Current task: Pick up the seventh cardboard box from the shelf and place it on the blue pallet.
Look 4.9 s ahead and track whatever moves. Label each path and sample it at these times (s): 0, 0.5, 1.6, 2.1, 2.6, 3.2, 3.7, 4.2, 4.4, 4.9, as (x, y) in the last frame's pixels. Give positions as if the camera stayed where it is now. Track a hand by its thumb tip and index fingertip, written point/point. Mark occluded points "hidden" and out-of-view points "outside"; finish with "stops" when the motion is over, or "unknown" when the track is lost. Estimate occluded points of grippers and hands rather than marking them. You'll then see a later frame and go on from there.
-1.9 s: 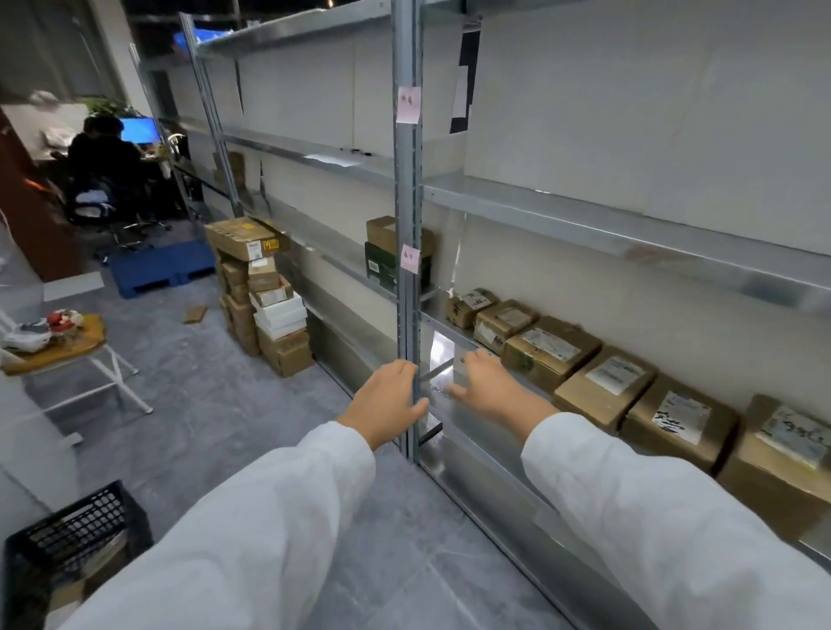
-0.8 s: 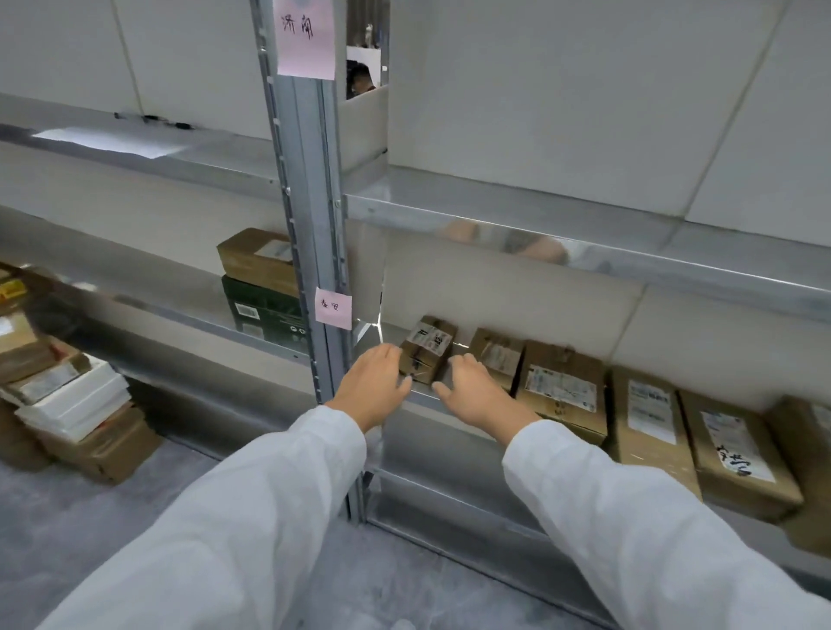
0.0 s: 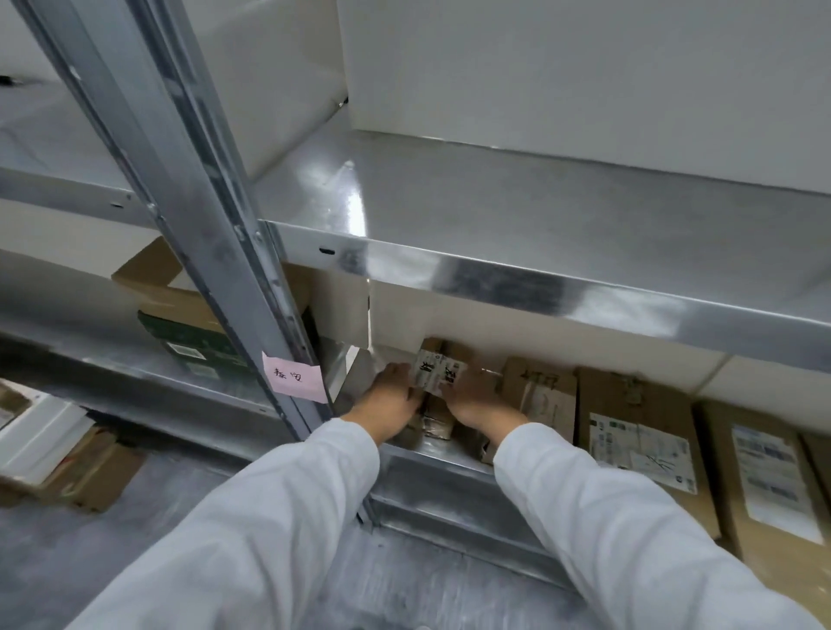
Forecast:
small taped cardboard box with white label: (439, 383) (439, 387) (560, 576) outside hidden hidden hidden hidden hidden hidden
left hand: (420, 388)/(414, 371) (425, 389)/(422, 378) (531, 628)/(526, 581) outside unknown
right hand: (447, 383)/(474, 368) (436, 391)/(453, 379) (549, 628)/(579, 576) outside unknown

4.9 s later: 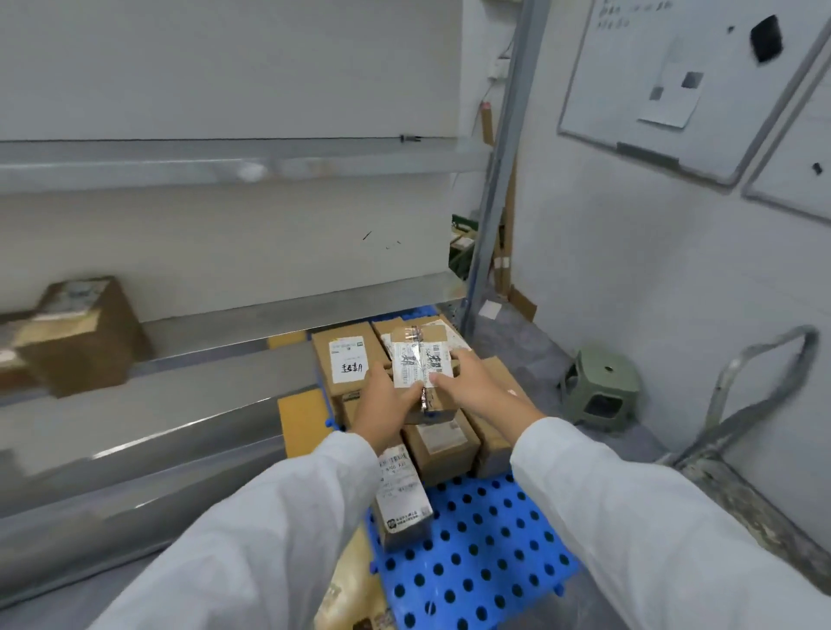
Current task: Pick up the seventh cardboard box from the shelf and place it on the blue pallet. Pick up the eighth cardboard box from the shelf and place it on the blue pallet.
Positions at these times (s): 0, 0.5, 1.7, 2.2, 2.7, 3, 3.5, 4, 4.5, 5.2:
small taped cardboard box with white label: (422, 369) (355, 335) stops
left hand: (419, 383)/(397, 366) (352, 346)/(345, 329) (280, 357)/(249, 336) (47, 473)/outside outside outside outside outside outside outside
right hand: (432, 375)/(441, 354) (370, 335)/(362, 324) (307, 330)/(302, 310) (116, 407)/(108, 363) outside outside outside outside outside outside

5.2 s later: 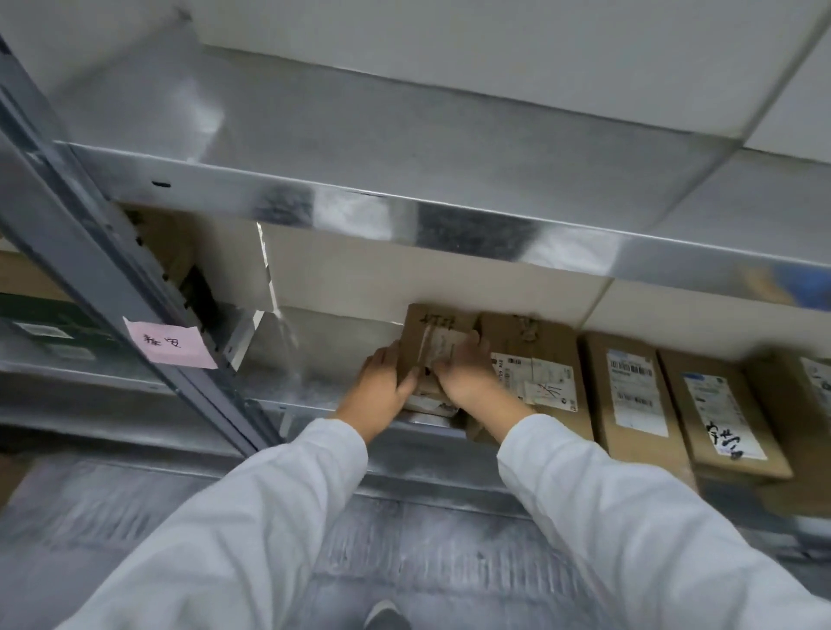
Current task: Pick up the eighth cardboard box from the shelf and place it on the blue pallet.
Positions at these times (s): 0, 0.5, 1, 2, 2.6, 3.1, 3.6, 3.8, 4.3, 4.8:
small cardboard box with handwriting and faded label: (435, 353) (426, 359) (596, 522) outside outside outside outside outside outside outside
left hand: (417, 369)/(410, 350) (411, 372)/(404, 347) (576, 559)/(550, 494) outside outside outside outside outside outside outside
right hand: (435, 359)/(476, 332) (434, 369)/(440, 382) (613, 544)/(616, 494) outside outside unknown

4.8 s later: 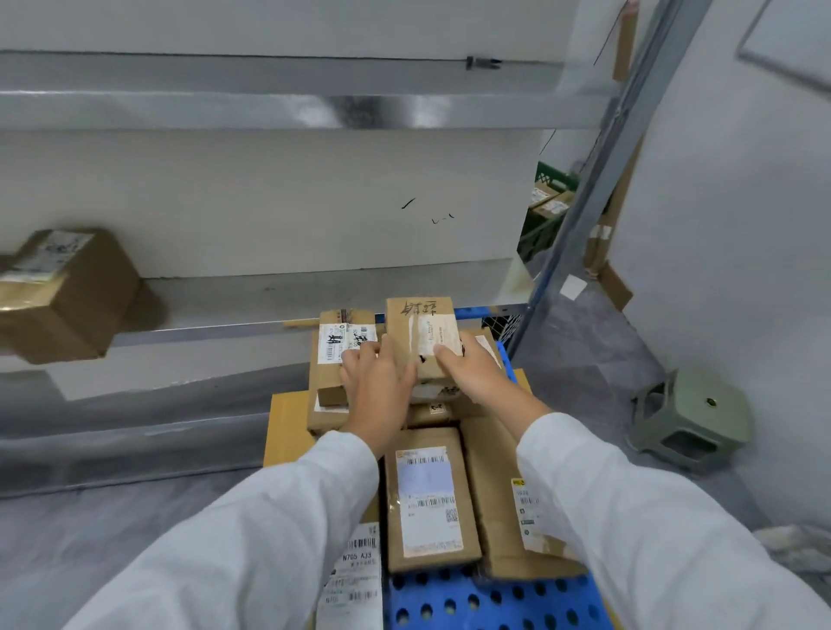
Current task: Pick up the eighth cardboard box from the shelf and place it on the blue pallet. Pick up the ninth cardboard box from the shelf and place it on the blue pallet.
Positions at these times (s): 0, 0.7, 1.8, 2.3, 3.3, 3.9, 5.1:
left hand: (411, 351)/(384, 330) (354, 375)/(333, 335) unknown
right hand: (438, 343)/(443, 332) (379, 338)/(381, 309) outside outside outside outside outside

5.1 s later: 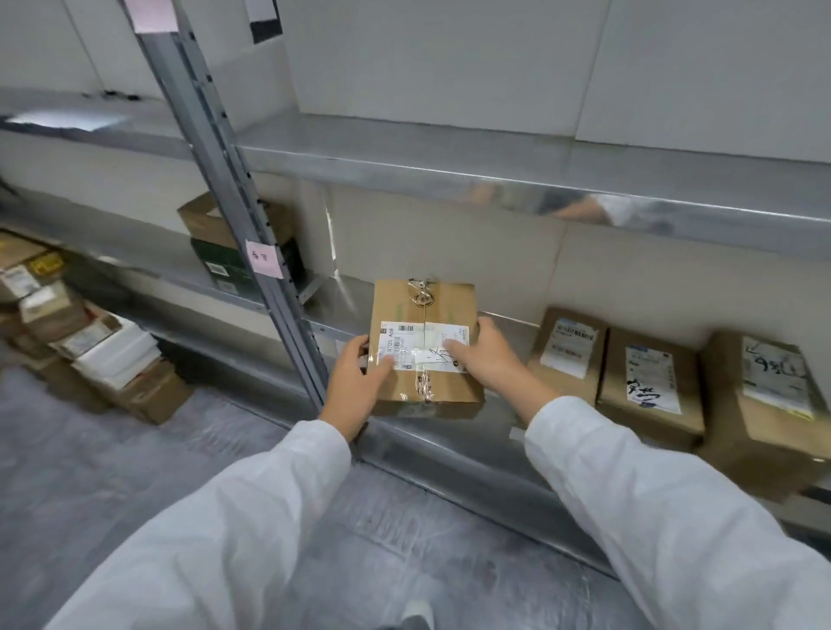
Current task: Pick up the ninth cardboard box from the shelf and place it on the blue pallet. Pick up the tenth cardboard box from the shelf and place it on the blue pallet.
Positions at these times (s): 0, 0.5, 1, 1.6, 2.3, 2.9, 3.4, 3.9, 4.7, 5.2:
wide taped cardboard box with green print: (425, 346) (458, 395) (605, 569) outside hidden hidden hidden outside outside outside
left hand: (392, 357)/(377, 337) (420, 410)/(407, 380) (546, 572)/(542, 512) unknown
right hand: (445, 343)/(467, 326) (490, 391)/(512, 367) (655, 613)/(706, 575) unknown

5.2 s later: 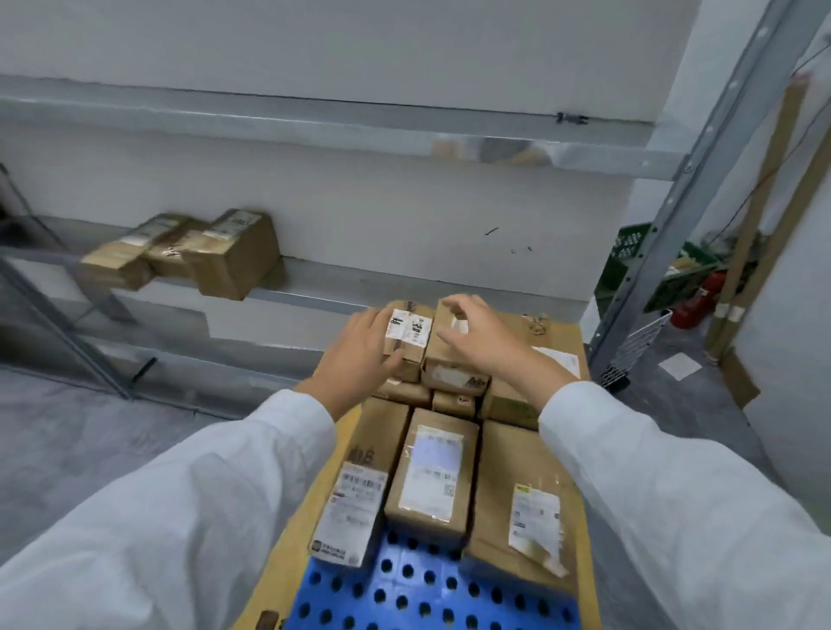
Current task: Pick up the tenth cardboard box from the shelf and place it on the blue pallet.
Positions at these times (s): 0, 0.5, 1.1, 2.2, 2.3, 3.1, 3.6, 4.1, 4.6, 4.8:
long cardboard box with barcode label: (135, 249) (135, 249) (135, 249) (135, 249) (135, 249) (130, 243) (99, 237) (45, 254) (82, 285) (71, 330)
left hand: (403, 344)/(392, 303) outside outside (38, 251)/(48, 231) (51, 249)/(60, 230) (107, 243)/(119, 234) (71, 243)/(82, 225) (9, 262)/(17, 236) (44, 293)/(67, 258) (32, 337)/(66, 297)
right hand: (438, 328)/(441, 302) (8, 376)/(52, 322) outside (81, 251)/(108, 239) (90, 247)/(117, 239) (107, 247)/(133, 239) (77, 245)/(117, 232) (26, 267)/(76, 244) (36, 295)/(87, 273) (21, 345)/(45, 309)

